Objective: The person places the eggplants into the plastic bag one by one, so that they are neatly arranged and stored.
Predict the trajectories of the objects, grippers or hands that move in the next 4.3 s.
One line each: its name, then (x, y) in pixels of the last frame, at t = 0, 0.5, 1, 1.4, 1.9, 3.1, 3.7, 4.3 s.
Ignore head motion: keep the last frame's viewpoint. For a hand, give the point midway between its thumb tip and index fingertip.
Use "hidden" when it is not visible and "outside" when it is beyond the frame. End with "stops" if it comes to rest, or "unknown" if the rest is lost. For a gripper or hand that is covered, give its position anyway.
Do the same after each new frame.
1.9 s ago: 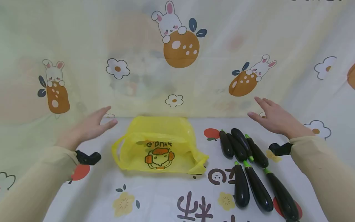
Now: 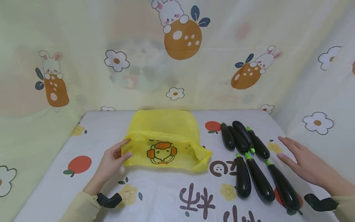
dark purple eggplant: (283, 186) (283, 186) (281, 183) (284, 182) (291, 164) (151, 143) stops
left hand: (138, 146) (142, 147) (141, 147) (141, 148) (141, 147) (145, 144) stops
right hand: (278, 143) (281, 168) (282, 179) (285, 179) (293, 164) (157, 142) (155, 140) (154, 143)

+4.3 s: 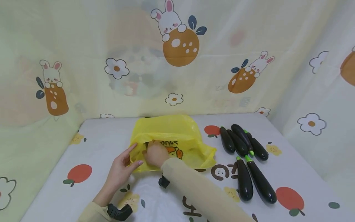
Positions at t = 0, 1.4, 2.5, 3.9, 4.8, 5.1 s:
dark purple eggplant: (261, 181) (261, 181) (262, 183) (176, 159) (164, 149) (162, 150)
right hand: (154, 148) (265, 150) (259, 169) (176, 151) (163, 140) (163, 142)

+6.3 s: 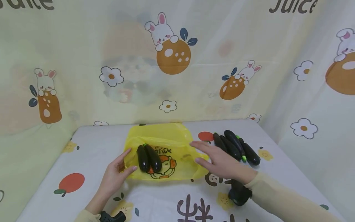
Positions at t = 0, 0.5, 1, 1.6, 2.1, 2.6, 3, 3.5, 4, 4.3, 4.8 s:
dark purple eggplant: (250, 153) (250, 153) (250, 153) (248, 150) (249, 149) (249, 142) (236, 141) (197, 157) (176, 160) (168, 158) (163, 156)
right hand: (198, 150) (249, 141) (253, 144) (251, 149) (252, 149) (253, 143) (240, 142) (204, 157) (183, 160) (175, 158) (168, 155)

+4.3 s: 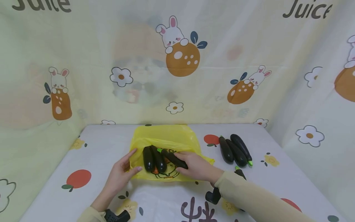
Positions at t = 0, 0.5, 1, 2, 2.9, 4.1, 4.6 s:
dark purple eggplant: (241, 146) (241, 146) (241, 146) (241, 146) (241, 146) (244, 140) (226, 143)
right hand: (181, 159) (173, 156) (171, 156) (219, 151) (247, 137) (245, 133) (225, 135)

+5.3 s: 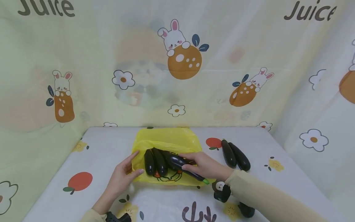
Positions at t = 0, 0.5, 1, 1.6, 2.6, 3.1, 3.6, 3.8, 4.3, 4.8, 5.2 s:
dark purple eggplant: (186, 167) (183, 158) stops
dark purple eggplant: (240, 157) (240, 157) (240, 157) (240, 157) (240, 157) (240, 157) (240, 157) (241, 157) (242, 154) (247, 147) (215, 158)
right hand: (185, 159) (183, 152) (180, 147) (179, 149) (237, 150) (251, 154) (247, 157) (245, 158) (248, 155) (252, 149) (226, 160)

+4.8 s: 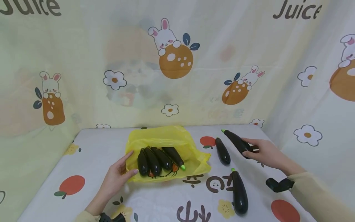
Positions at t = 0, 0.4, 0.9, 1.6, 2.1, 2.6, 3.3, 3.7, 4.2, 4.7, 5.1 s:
dark purple eggplant: (239, 144) (207, 156) (182, 158) (184, 155) stops
right hand: (244, 146) (218, 157) (191, 158) (190, 156) (188, 154) (186, 153) (238, 133) (231, 141) (224, 148) (224, 149) (228, 146)

